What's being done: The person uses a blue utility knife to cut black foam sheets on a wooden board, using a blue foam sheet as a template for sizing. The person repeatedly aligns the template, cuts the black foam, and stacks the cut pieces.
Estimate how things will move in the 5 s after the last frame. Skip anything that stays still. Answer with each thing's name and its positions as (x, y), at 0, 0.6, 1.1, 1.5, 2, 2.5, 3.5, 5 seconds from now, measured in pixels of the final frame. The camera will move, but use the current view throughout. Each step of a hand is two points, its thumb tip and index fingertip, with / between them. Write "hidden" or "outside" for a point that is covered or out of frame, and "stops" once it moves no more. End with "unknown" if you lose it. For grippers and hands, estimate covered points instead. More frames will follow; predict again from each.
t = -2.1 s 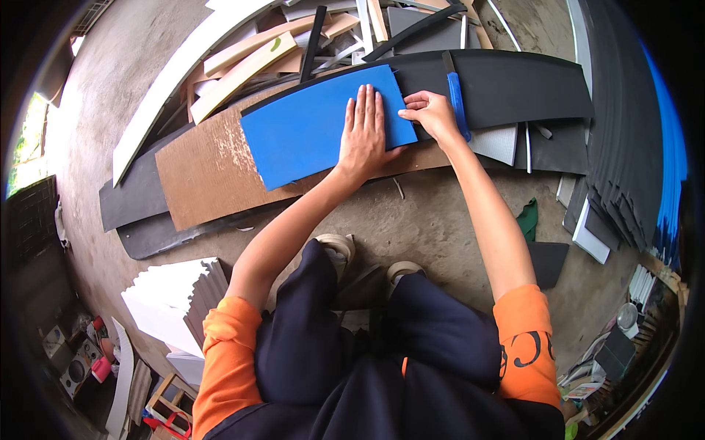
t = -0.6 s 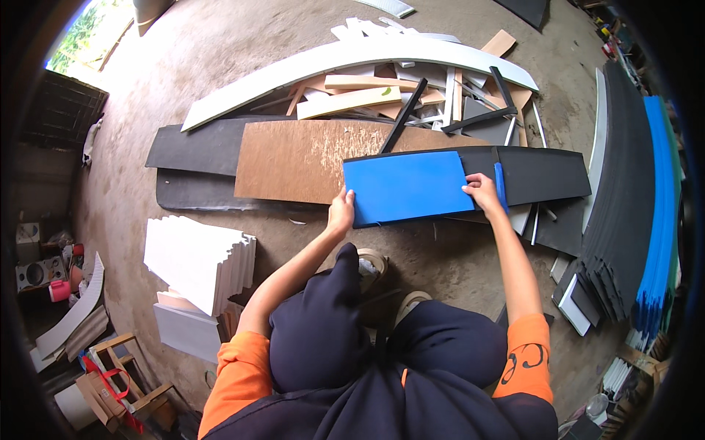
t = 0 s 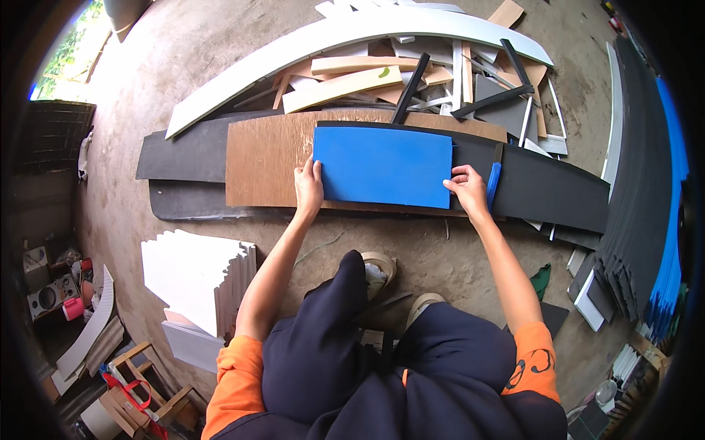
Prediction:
blue utility knife: (493, 179) (493, 178) (494, 180) (470, 172) (453, 150) (452, 162) (452, 146) (462, 166)
long black foam sheet: (512, 179) (519, 166) stops
left hand: (318, 162)/(312, 154) (417, 183)/(416, 137) (431, 204)/(435, 145) (433, 199)/(436, 143) stops
right hand: (444, 183)/(453, 173) (484, 181)/(504, 176) (493, 178)/(482, 182) (467, 173)/(470, 179) (451, 153)/(457, 157) (450, 165)/(455, 169) (451, 148)/(458, 153) (461, 170)/(466, 174)

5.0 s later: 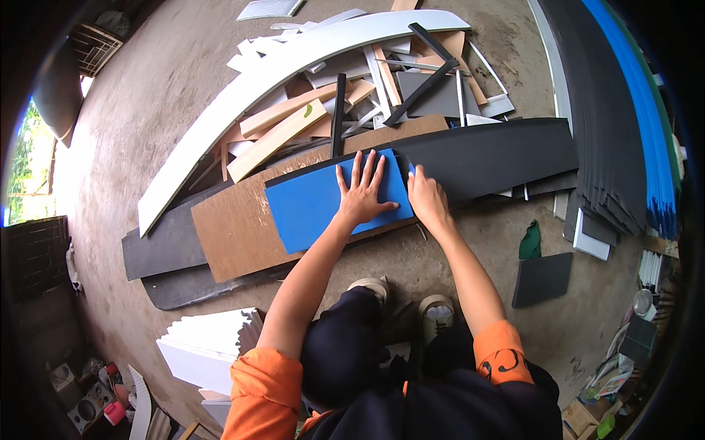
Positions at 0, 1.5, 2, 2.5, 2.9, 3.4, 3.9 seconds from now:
blue foam template sheet: (337, 200) (332, 201) (243, 205) (225, 210) stops
blue utility knife: (412, 170) (424, 244) (420, 178) (434, 177) (465, 173) stops
long black foam sheet: (463, 159) (463, 159) (463, 159) (433, 176) (456, 200) (489, 259) (484, 217)
left hand: (397, 208)/(382, 158) (405, 206)/(382, 159) (295, 218)/(287, 182) (385, 166)/(374, 140) (395, 169)/(386, 147) (403, 168)/(394, 150) (382, 137)/(372, 120)
right hand: (412, 176)/(418, 177) (420, 239)/(425, 245) (418, 173)/(422, 178) (433, 173)/(435, 177) (463, 172)/(464, 173) (468, 177)/(474, 167) (461, 190)/(472, 169)

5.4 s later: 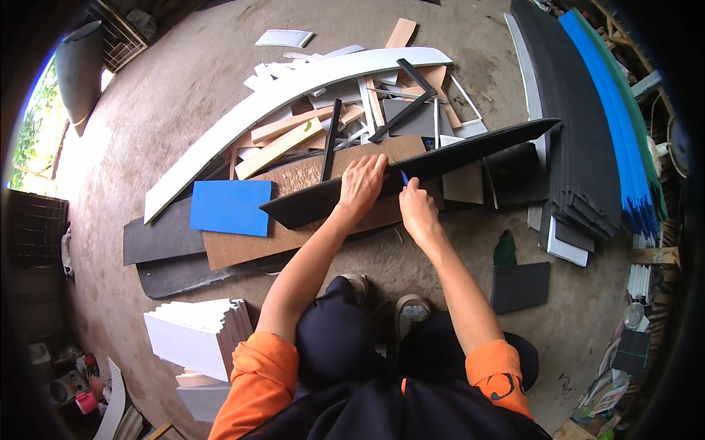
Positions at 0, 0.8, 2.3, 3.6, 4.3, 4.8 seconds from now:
blue utility knife: (405, 180) (405, 186) hidden hidden (405, 204) (488, 127)
long black foam sheet: (413, 172) (411, 173) (411, 178) (410, 178) (464, 124) (464, 124)
rectangular black foam piece: hidden hidden hidden hidden (317, 198) (384, 166)
left hand: (387, 175)/(382, 165) (387, 178)/(381, 174) (396, 174)/(393, 166) (396, 178)/(388, 167) (382, 172)/(373, 158) (374, 136)/(363, 115)
right hand: (404, 188)/(412, 192) (403, 196)/(412, 199) (405, 198)/(407, 198) (395, 208)/(396, 206) (406, 212)/(414, 208) (475, 136)/(482, 140)

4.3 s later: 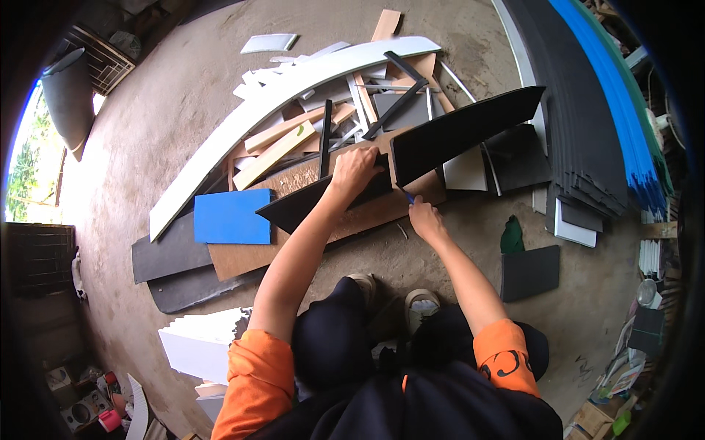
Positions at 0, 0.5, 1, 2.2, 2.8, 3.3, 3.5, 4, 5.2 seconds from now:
blue foam template sheet: (232, 218) (232, 218) (232, 218) (232, 218) (232, 218) (235, 216) (234, 212) (305, 164) (359, 180)
blue utility knife: (410, 198) (483, 114) (494, 153) (431, 185) (410, 183) stops
rectangular black foam piece: (319, 199) (379, 182) (398, 220) (385, 188) (347, 178) (379, 165) stops
left hand: (382, 169)/(372, 155) (368, 135)/(355, 114) (368, 127)/(352, 99) (358, 204)/(346, 189) (307, 214)/(287, 205) (261, 228)/(250, 239) (262, 218)/(257, 230) (295, 204)/(288, 197) (340, 219)/(336, 198)
right hand: (411, 206)/(419, 201) (472, 125)/(480, 128) (460, 153)/(479, 149) (428, 194)/(437, 185) (362, 177)/(365, 161) (280, 200)/(278, 179) (283, 198)/(284, 179) (348, 171)/(358, 157) (395, 201)/(403, 184)

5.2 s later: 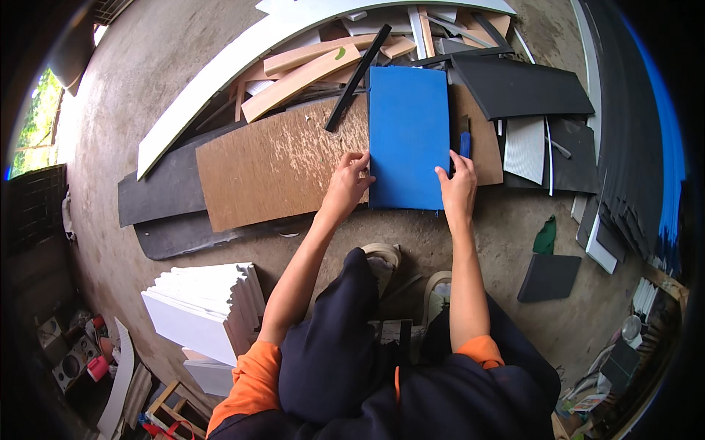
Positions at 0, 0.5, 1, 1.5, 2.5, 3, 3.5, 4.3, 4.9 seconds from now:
blue foam template sheet: (409, 136) (396, 130) (398, 131) (395, 132) (395, 135) (396, 134) (396, 135) (419, 140) (417, 140)
left hand: (371, 178)/(369, 151) (358, 166)/(355, 137) (355, 171)/(353, 142) (354, 173)/(352, 143) (352, 178)/(353, 148) (355, 177)/(352, 147) (362, 127)/(359, 109) (383, 130)/(418, 68) (392, 145)/(423, 111)
right hand: (441, 168)/(454, 151) (435, 164)/(439, 146) (437, 164)/(440, 143) (428, 163)/(438, 146) (425, 168)/(435, 151) (422, 169)/(435, 152) (419, 169)/(436, 144) (436, 176)/(452, 150) (438, 174)/(453, 150)

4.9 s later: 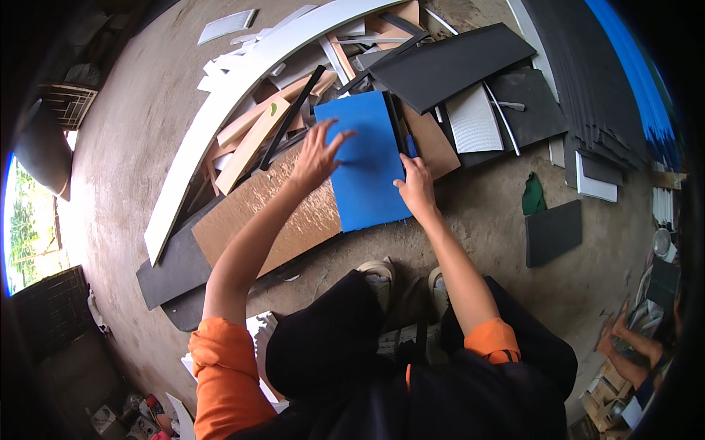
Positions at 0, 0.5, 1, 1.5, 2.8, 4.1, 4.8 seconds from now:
blue utility knife: (411, 144) (411, 144) (418, 142) (400, 119) (423, 177) (422, 236) (388, 101)
left hand: (346, 174)/(357, 134) (374, 228)/(366, 179) (372, 186)/(357, 124) (376, 193)/(357, 125) (379, 186)/(359, 121) (382, 182)/(365, 120) (386, 186)/(369, 122)
right hand: (398, 182)/(403, 155) (398, 176)/(404, 154) (418, 160)/(427, 147) (396, 118)/(404, 121) (418, 181)/(427, 182) (422, 240)/(427, 239) (392, 106)/(398, 109)

